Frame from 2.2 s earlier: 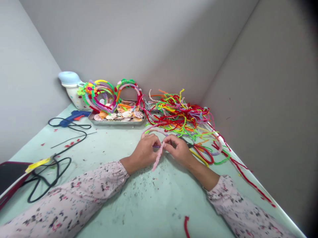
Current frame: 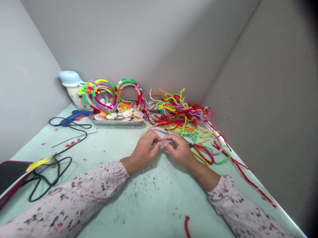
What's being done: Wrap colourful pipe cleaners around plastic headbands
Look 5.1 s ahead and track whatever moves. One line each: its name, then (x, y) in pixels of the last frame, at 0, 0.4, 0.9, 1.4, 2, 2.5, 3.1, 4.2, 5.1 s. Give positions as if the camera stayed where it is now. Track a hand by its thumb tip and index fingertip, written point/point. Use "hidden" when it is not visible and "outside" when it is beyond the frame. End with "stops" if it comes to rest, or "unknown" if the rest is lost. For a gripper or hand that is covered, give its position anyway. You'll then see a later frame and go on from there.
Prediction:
twisted pale pink pipe cleaner: (155, 133) (154, 132) (155, 133) (160, 140) (163, 143) (163, 143) (163, 144) (164, 143) (163, 141)

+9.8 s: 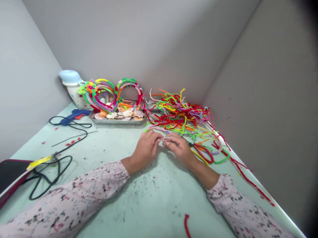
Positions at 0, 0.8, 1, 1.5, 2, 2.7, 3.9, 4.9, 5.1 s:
twisted pale pink pipe cleaner: (163, 140) (162, 142) (162, 142) (162, 142) (163, 145) (162, 147) (175, 154) (167, 159) (168, 160)
right hand: (166, 142)/(163, 145) (163, 142)/(162, 142) (163, 142)/(163, 137) (164, 141)/(164, 139) (164, 142)/(164, 142) stops

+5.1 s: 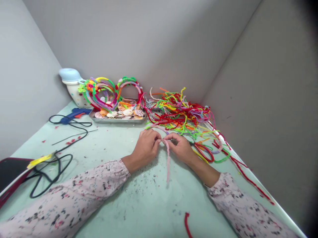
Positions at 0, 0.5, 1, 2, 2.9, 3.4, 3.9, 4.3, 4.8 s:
twisted pale pink pipe cleaner: (168, 159) (167, 158) (168, 157) (165, 152) (166, 156) (164, 157) (166, 157) (167, 155) (166, 152)

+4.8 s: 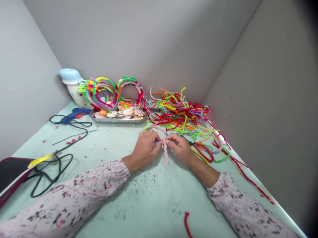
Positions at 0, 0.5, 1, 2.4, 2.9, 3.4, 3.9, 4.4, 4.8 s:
twisted pale pink pipe cleaner: (166, 152) (167, 152) (169, 156) (169, 154) (170, 149) (172, 150) (172, 143) (171, 137) (173, 148)

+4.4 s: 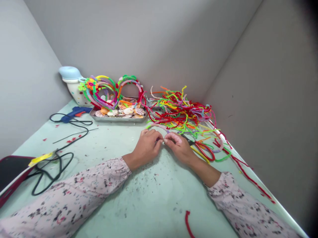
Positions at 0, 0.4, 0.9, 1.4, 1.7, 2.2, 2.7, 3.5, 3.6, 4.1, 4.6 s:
twisted pale pink pipe cleaner: (172, 136) (174, 147) (175, 136) (173, 135) (176, 137) (176, 134) (173, 132) (173, 132) (173, 132) (170, 134) (170, 135)

